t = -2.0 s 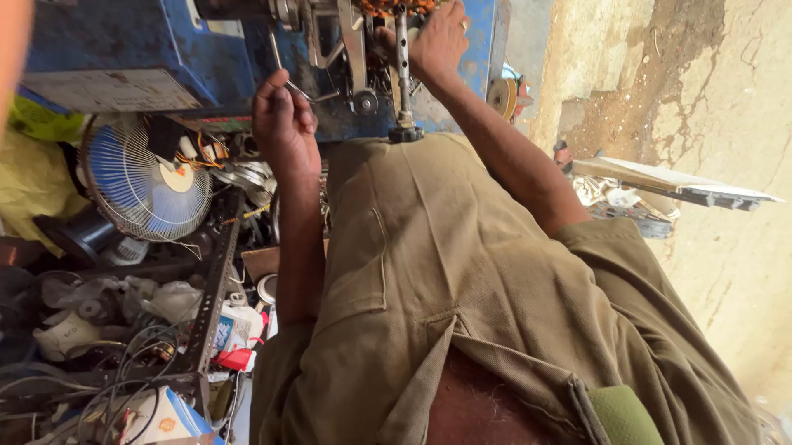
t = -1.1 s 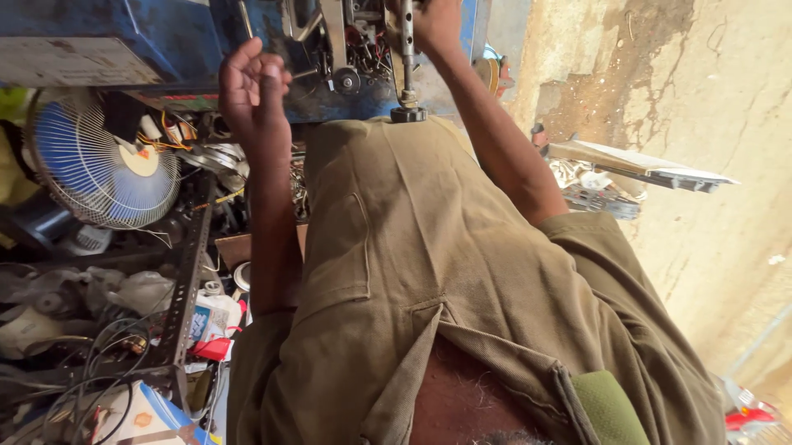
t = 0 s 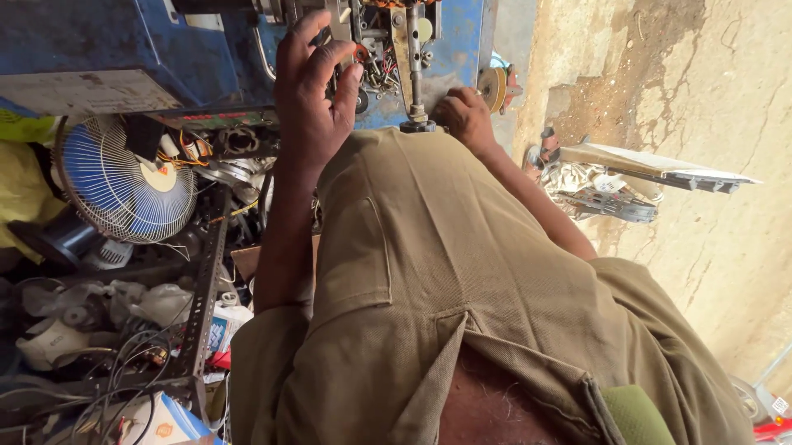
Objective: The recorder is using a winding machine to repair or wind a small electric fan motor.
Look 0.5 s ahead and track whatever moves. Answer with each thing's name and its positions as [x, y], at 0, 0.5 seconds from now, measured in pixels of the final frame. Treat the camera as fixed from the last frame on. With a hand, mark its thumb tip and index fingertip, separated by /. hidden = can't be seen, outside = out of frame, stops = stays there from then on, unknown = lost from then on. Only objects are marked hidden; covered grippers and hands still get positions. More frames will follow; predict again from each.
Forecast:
left hand: [356, 68]/[349, 47] [323, 87]/[314, 69]

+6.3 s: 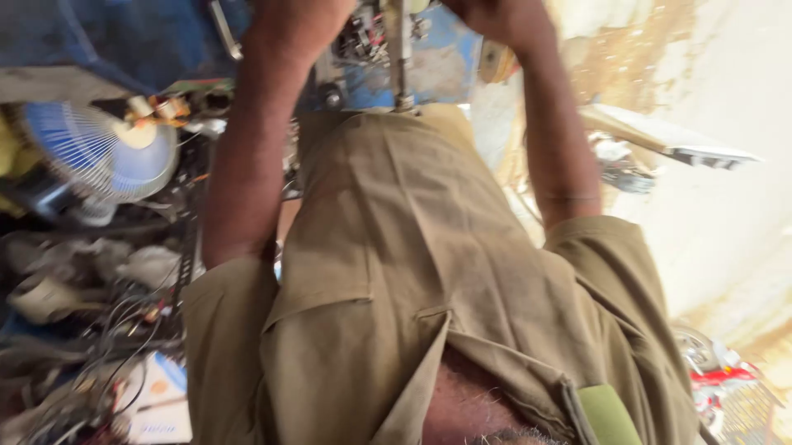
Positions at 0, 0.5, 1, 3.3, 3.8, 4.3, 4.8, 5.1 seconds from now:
metal winding arm with pulleys and bent guide rods: [329, 89] [329, 89] [329, 89] [329, 89] [329, 89] [329, 89] outside outside

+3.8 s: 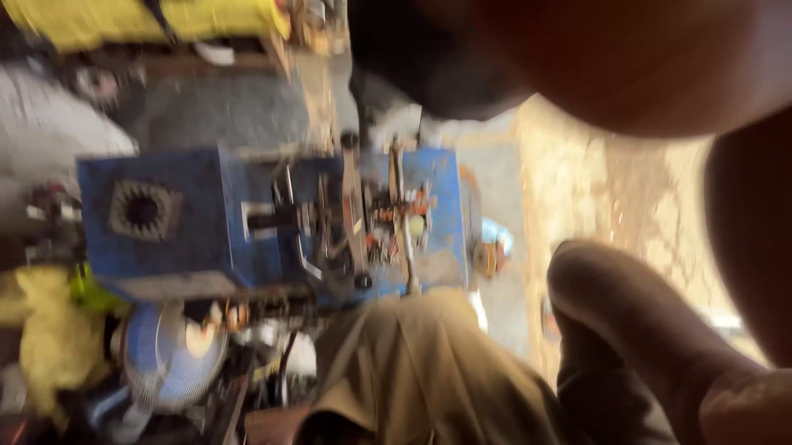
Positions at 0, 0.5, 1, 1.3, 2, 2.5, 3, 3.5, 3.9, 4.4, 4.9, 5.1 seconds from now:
copper-wound fan stator: [402, 208] [402, 208] [371, 262] [371, 252] [372, 254] [388, 237] [389, 237] [388, 242] [387, 240] [387, 235] [387, 233] [394, 230]
metal winding arm with pulleys and bent guide rods: [354, 213] [354, 213] [338, 239] [332, 230] [332, 231] [338, 230] [347, 232] [350, 231] [350, 231] [345, 230] [350, 225] [349, 221]

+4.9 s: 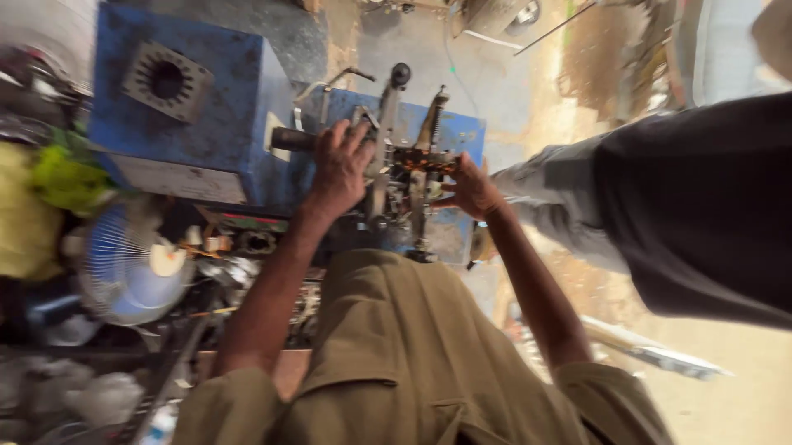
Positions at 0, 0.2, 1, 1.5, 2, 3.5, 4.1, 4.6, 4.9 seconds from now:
copper-wound fan stator: [426, 161] [432, 160] [444, 167] [439, 163] [439, 161] [438, 165] [424, 166] stops
left hand: [363, 164]/[370, 146] [361, 158]/[371, 141] [371, 167]/[381, 150] [368, 161]/[381, 146] [364, 160]/[377, 144] [365, 159]/[381, 143] [369, 159]/[383, 142] [358, 168]/[360, 143] [347, 223]/[352, 205]
right hand: [469, 157]/[438, 157] [464, 172]/[452, 157] [481, 183]/[459, 168] [473, 162]/[442, 158] [451, 200]/[449, 182] [468, 176]/[443, 161] [460, 159]/[426, 153] [480, 153]/[448, 145] [510, 126]/[480, 110]

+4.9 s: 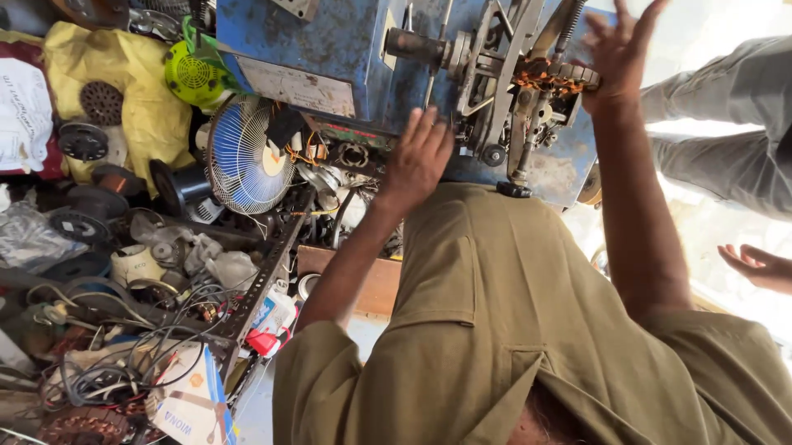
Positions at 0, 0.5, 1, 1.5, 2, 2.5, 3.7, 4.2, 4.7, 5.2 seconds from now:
copper-wound fan stator: [556, 77] [556, 77] [556, 77] [556, 77] [553, 79] [551, 83] [553, 83] [554, 83] [542, 85] [542, 85]
metal winding arm with pulleys and bent guide rods: [509, 64] [509, 64] [509, 64] [506, 65] [509, 62] [507, 70] [506, 66] [503, 74] [490, 77] [490, 77]
left hand: [443, 147]/[450, 126] [439, 114]/[456, 120] [428, 117]/[445, 124] [469, 132]/[468, 136] [462, 144]/[464, 143] [491, 89]/[479, 88] outside outside [461, 135]/[457, 142] [447, 163]/[458, 138]
right hand: [677, 19]/outside [514, 142]/[519, 121] [532, 104]/[533, 101] [506, 139]/[507, 111] [527, 130]/[533, 128] [535, 113]/[543, 113] [530, 105]/[536, 104] [527, 101]/[536, 100] [517, 108]/[577, 103] [507, 111]/[536, 100]

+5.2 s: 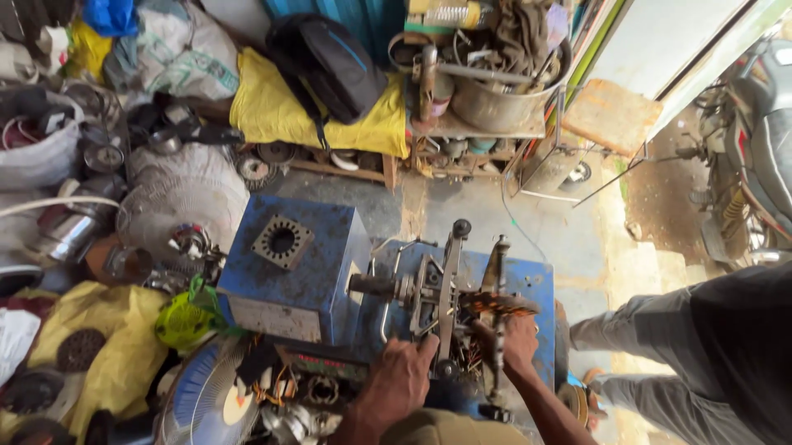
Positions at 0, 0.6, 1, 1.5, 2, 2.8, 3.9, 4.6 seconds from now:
left hand: [424, 364]/[430, 342] [449, 300]/[452, 286] [472, 304]/[468, 299] [482, 320]/[479, 323] [501, 316]/[492, 317] [508, 288]/[497, 291] [487, 361]/[488, 357] [487, 350]/[484, 350]
right hand: [473, 322]/[495, 314] [534, 304]/[538, 280] [535, 300]/[510, 285] [499, 339]/[500, 327] [509, 336]/[511, 327] [510, 318]/[508, 311] [514, 316]/[510, 311] [499, 330]/[497, 314]

